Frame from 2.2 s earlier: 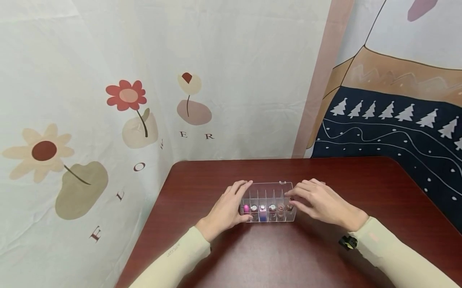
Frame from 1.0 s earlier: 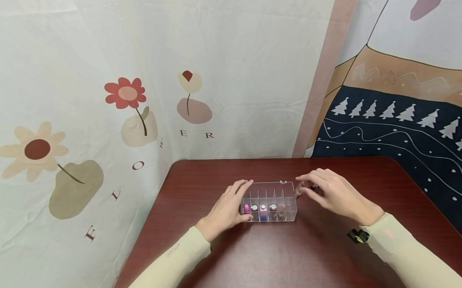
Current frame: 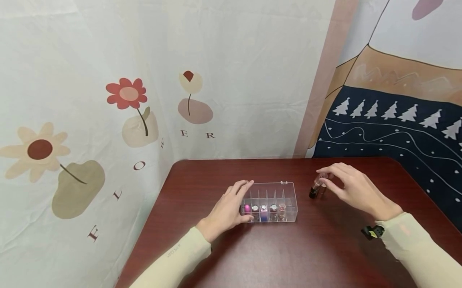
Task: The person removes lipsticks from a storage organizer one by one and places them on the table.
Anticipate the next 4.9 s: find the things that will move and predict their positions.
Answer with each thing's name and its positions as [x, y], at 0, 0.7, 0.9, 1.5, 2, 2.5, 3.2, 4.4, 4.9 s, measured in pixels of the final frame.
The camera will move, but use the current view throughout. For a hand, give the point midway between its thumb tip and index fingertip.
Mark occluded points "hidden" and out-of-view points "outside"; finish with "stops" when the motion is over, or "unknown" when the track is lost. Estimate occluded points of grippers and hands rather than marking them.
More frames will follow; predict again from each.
clear rose-gold lipstick: [318, 180] [327, 177] [329, 177] [333, 177] [334, 182] [330, 189] stops
right hand: [315, 179] [326, 175] [328, 174] [331, 175] [329, 179] [326, 185] [324, 188] [321, 185] [315, 186]

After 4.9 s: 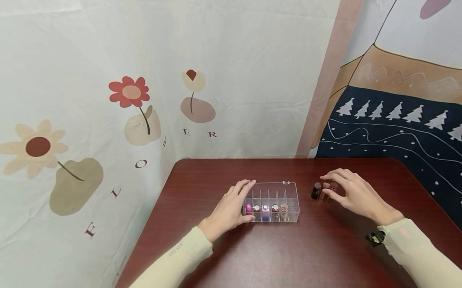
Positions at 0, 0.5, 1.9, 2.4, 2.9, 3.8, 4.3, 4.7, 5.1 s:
clear rose-gold lipstick: [284, 211] [284, 211] [284, 211] [284, 211] [284, 210] [284, 209] [285, 205] [288, 200] [296, 193]
right hand: [318, 187] [309, 190] [279, 207] [276, 209] [277, 210] [278, 205] [280, 199] [285, 196] [293, 188]

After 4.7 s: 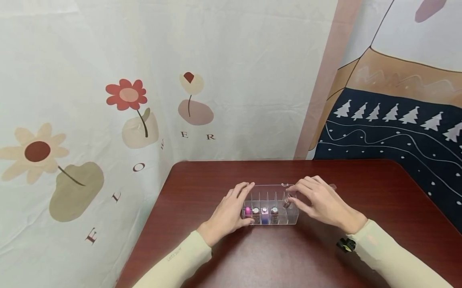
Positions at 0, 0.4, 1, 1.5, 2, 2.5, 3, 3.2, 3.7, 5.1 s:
clear rose-gold lipstick: [287, 202] [295, 195] [305, 186] [319, 179] [330, 176] [337, 173] [342, 173] [344, 176] [343, 184] [338, 190]
right hand: [284, 198] [293, 190] [303, 182] [318, 176] [328, 175] [335, 171] [341, 172] [341, 174] [340, 182] [333, 189]

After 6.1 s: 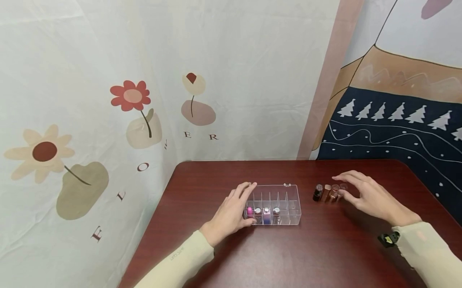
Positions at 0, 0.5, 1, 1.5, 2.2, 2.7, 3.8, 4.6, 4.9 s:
right hand: [331, 187] [320, 188] [305, 190] [290, 199] [275, 209] [270, 213] stops

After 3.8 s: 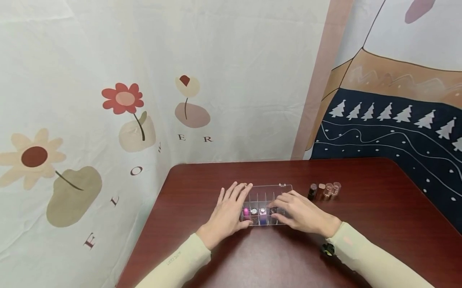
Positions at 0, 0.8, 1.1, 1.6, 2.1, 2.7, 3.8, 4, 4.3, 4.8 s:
silver-capped lipstick: [273, 213] [273, 212] [274, 212] [275, 210] [274, 209] [277, 205] [290, 195] [295, 192] [301, 191] [307, 192]
right hand: [264, 213] [264, 213] [265, 212] [266, 210] [266, 208] [271, 202] [285, 190] [290, 189] [297, 187] [303, 188]

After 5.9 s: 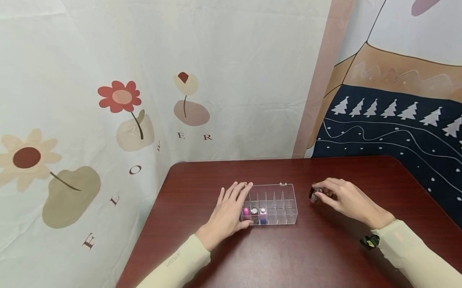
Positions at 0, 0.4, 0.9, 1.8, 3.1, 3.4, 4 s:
right hand: [310, 193] [310, 194] [311, 197] [310, 198] [297, 195] [286, 199] [267, 206]

